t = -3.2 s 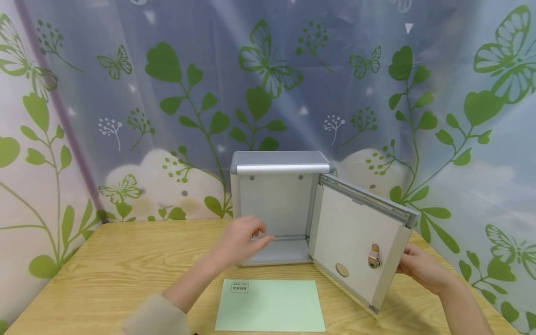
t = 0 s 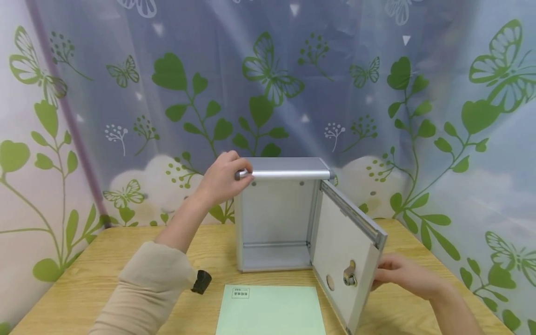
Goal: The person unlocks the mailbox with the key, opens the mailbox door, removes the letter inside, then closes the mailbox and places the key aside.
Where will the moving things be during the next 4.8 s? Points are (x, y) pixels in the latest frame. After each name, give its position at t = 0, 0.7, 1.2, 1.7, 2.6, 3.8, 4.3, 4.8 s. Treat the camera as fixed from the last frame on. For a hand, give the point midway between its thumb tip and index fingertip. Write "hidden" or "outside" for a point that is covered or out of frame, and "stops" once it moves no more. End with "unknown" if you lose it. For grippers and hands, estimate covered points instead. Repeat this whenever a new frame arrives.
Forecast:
silver-framed mailbox door: (344, 253) (327, 255) (317, 255) (308, 253) (299, 246) (286, 236) (283, 232) (282, 230)
black-headed keys: hidden (339, 283) (326, 282) (312, 280) (293, 272) (266, 250) (261, 241) (259, 236)
right hand: (360, 268) (339, 278) (326, 277) (311, 276) (292, 271) (266, 255) (262, 248) (261, 244)

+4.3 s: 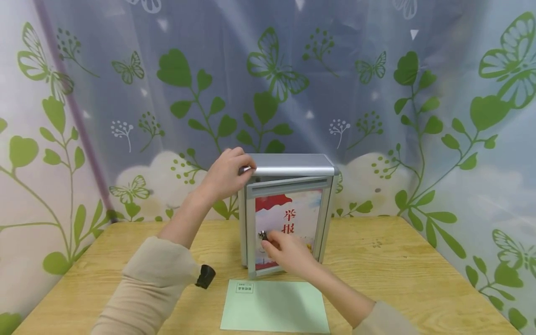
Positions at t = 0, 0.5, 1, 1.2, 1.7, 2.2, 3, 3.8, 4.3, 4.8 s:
black-headed keys: (265, 237) (264, 233) stops
right hand: (267, 245) (265, 240) (261, 235) (261, 235) (260, 234) (258, 233) stops

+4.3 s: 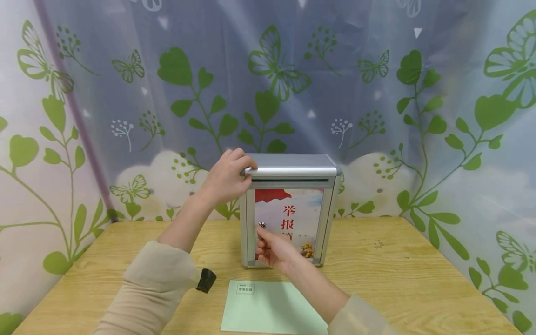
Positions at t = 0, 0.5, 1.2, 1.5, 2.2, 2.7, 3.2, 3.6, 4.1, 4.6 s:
black-headed keys: (261, 231) (262, 231) (260, 233) (260, 233) (260, 232) (259, 233) (261, 238) (276, 249) (286, 254) (308, 259)
right hand: (259, 230) (258, 230) (260, 228) (258, 227) (258, 226) (258, 228) (260, 233) (273, 242) (285, 251) (305, 257)

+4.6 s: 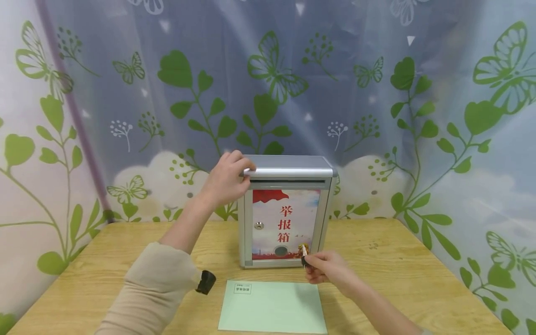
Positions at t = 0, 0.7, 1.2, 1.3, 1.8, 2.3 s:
black-headed keys: (305, 259) (328, 271) (331, 290) (331, 294) (332, 299) (332, 300)
right hand: (302, 256) (323, 267) (327, 285) (328, 286) (329, 292) (329, 291)

